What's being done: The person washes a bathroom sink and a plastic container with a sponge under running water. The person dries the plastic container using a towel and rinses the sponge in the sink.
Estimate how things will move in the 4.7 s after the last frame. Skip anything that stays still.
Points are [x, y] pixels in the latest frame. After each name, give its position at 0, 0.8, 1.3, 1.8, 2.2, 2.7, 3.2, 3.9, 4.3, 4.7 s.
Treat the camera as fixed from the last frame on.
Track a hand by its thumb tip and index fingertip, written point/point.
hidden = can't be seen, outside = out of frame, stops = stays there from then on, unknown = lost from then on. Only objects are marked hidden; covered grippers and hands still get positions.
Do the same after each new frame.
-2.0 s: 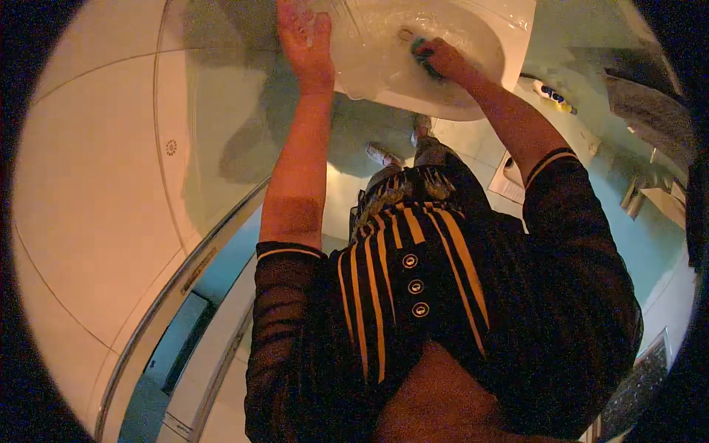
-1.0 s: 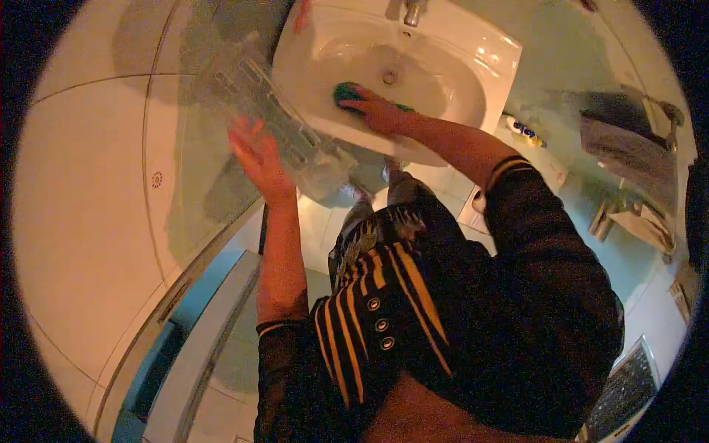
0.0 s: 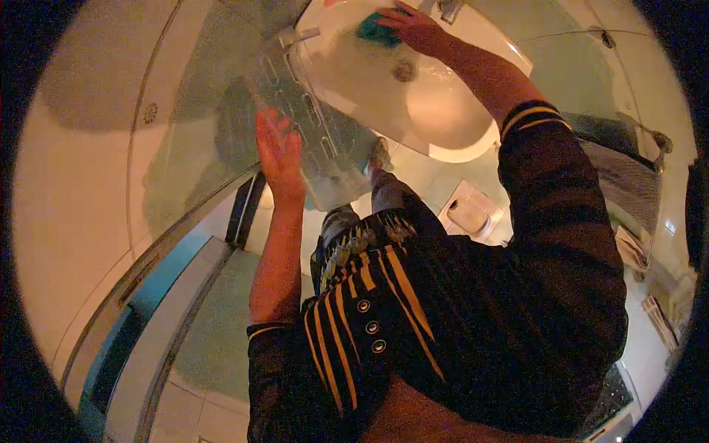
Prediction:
clear plastic container: [305, 122] [273, 156] [287, 137] [302, 123] [304, 124] [314, 117] [317, 113] [312, 116] [310, 118] [319, 112]
teal sponge cloth: [379, 29] [421, 111] [318, 48] [367, 35] [376, 22] [382, 54] [377, 46] [376, 52] [424, 38] [411, 57]
left hand: [294, 134]/[262, 113] [261, 168]/[234, 142] [271, 144]/[246, 124] [284, 131]/[259, 116] [297, 135]/[269, 111] [303, 128]/[274, 104] [310, 124]/[282, 100] [300, 127]/[272, 102] [299, 127]/[275, 101] [309, 120]/[284, 93]
right hand: [399, 34]/[387, 29] [426, 130]/[421, 122] [313, 55]/[317, 50] [360, 29]/[362, 30] [384, 18]/[388, 19] [388, 47]/[390, 48] [387, 30]/[388, 37] [388, 40]/[394, 40] [445, 40]/[440, 37] [415, 44]/[416, 45]

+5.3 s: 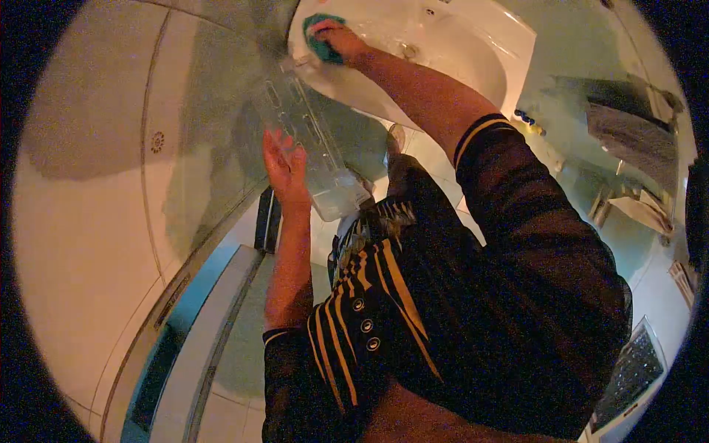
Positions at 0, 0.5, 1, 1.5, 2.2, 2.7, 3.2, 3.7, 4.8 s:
clear plastic container: [310, 141] [324, 127] [328, 130] [323, 131] [322, 157] [332, 128] [412, 59] [411, 67] [484, 182]
teal sponge cloth: [321, 38] [425, 109] [499, 33] [501, 84] [332, 15] [453, 87] [514, 23] stops
left hand: [301, 148]/[270, 132] [318, 131]/[282, 114] [315, 131]/[282, 115] [313, 133]/[282, 118] [317, 172]/[285, 150] [316, 135]/[288, 119] [401, 52]/[393, 54] [388, 61]/[401, 63] [539, 167]/[531, 135]
right hand: [315, 39]/[310, 34] [446, 130]/[448, 127] [520, 46]/[520, 47] [509, 112]/[507, 103] [336, 30]/[327, 18] [467, 97]/[464, 91] [527, 52]/[521, 33] [515, 96]/[510, 92] [543, 132]/[538, 113]

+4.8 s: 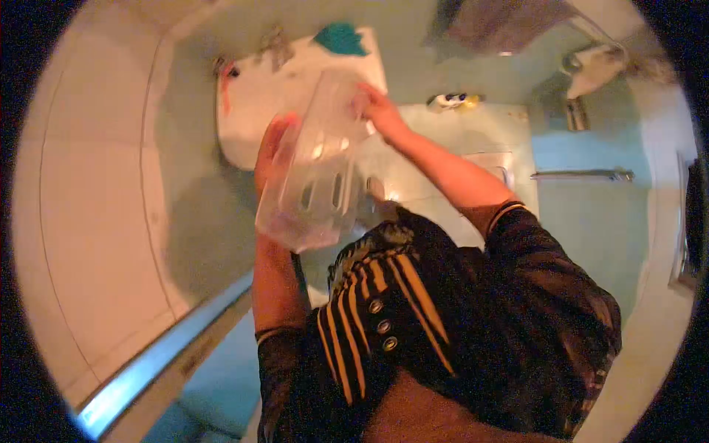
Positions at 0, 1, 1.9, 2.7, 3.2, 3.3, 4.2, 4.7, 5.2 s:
clear plastic container: [316, 164] [513, 95] [554, 77] [560, 120] [516, 119] [512, 125] [567, 141] [512, 89] [544, 79]
white towel: [595, 66] [605, 69] [629, 97] [595, 131] [556, 134] [554, 150] [594, 136] [633, 171] [591, 143]
left hand: [290, 126]/[293, 114] [518, 109]/[495, 78] [550, 106]/[553, 75] [538, 142]/[545, 110] [520, 113]/[504, 95] [509, 112]/[499, 99] [548, 124]/[546, 123] [513, 86]/[515, 84] [549, 98]/[539, 85]
right hand: [355, 97]/[349, 89] [578, 94]/[575, 90] [613, 101]/[613, 86] [578, 87]/[569, 82] [550, 100]/[533, 97] [541, 115]/[525, 112] [589, 91]/[578, 84] [590, 171]/[584, 157] [595, 102]/[591, 90]

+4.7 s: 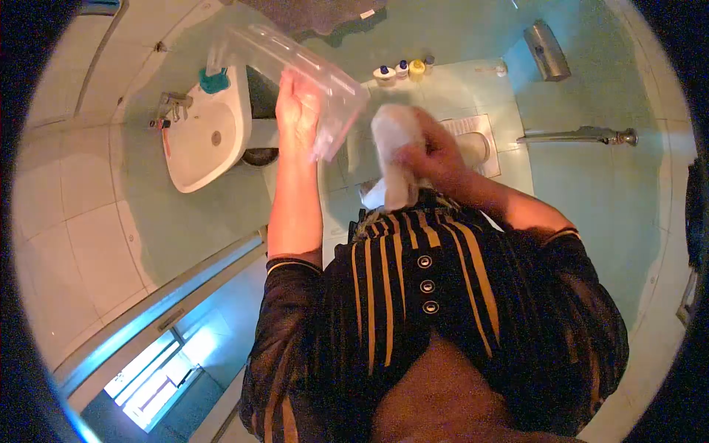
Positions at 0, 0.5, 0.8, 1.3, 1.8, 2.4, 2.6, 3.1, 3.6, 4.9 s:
clear plastic container: [290, 78] [298, 49] [299, 62] [323, 67] [341, 86] [460, 59] [502, 70] [541, 87] [544, 66] [650, 146]
white towel: [395, 155] [377, 106] [382, 134] [372, 144] [388, 160] [467, 144] [513, 155] [524, 128] [514, 87] [636, 166]
left hand: [288, 74]/[296, 68] [310, 69]/[305, 57] [265, 76]/[271, 58] [307, 95]/[329, 80] [330, 108]/[340, 94] [436, 96]/[440, 83] [476, 95]/[480, 87] [523, 115]/[510, 94] [504, 66]/[516, 72] [651, 147]/[645, 141]
right hand: [395, 155]/[391, 131] [401, 23]/[398, 7] [390, 43]/[378, 41] [339, 100]/[321, 72] [354, 115]/[340, 99] [454, 89]/[452, 73] [506, 104]/[511, 85] [523, 80]/[530, 66] [511, 53]/[511, 41] [643, 141]/[644, 123]

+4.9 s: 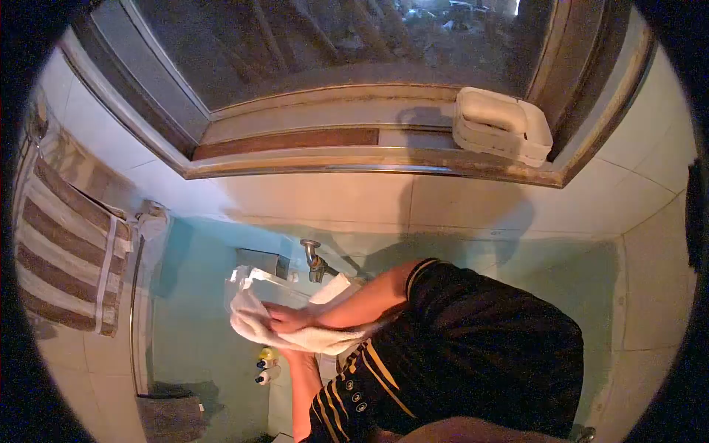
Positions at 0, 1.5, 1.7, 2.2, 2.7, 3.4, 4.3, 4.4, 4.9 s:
clear plastic container: [277, 297] [232, 321] [231, 322] [220, 373] [233, 405] [235, 410] [241, 416] [242, 413] [229, 428]
white towel: [299, 327] [299, 359] [278, 341] [282, 352] [280, 405] [268, 416] [263, 407] [262, 404] [265, 399]
left hand: [268, 319]/[273, 302] [232, 340]/[215, 335] [233, 351]/[205, 338] [218, 385]/[206, 381] [218, 418]/[210, 405] [217, 420]/[208, 409] [211, 418]/[200, 406] [212, 416]/[200, 402] [206, 437]/[192, 424]
right hand: [265, 324]/[251, 307] [282, 354]/[279, 354] [274, 333]/[272, 332] [270, 377]/[268, 374] [271, 398]/[268, 393] [266, 414]/[260, 406] [254, 408]/[249, 399] [262, 415]/[258, 409] [236, 387]/[238, 387]

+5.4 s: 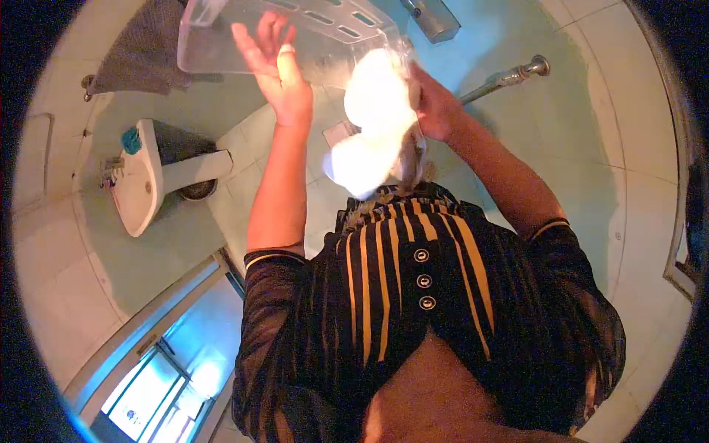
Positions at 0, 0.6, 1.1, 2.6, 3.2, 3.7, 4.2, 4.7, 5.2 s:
clear plastic container: [290, 39] [306, 107] [319, 148] [299, 164] [314, 159] [309, 157] [305, 154] [292, 160] [333, 155]
white towel: [377, 122] [404, 64] [366, 85] [336, 126] [328, 111] [336, 137] [339, 156] [330, 202] [316, 89]
left hand: [293, 48]/[238, 25] [265, 106]/[305, 94] [275, 112]/[345, 97] [249, 151]/[307, 116] [273, 140]/[333, 126] [288, 162]/[273, 129] [283, 158]/[274, 132] [261, 157]/[258, 138] [310, 138]/[321, 129]
right hand: [409, 61]/[377, 75] [386, 37]/[384, 27] [348, 36]/[340, 2] [325, 102]/[318, 83] [321, 85]/[309, 84] [338, 93]/[313, 111] [344, 118]/[335, 123] [338, 179]/[327, 176] [327, 61]/[309, 62]

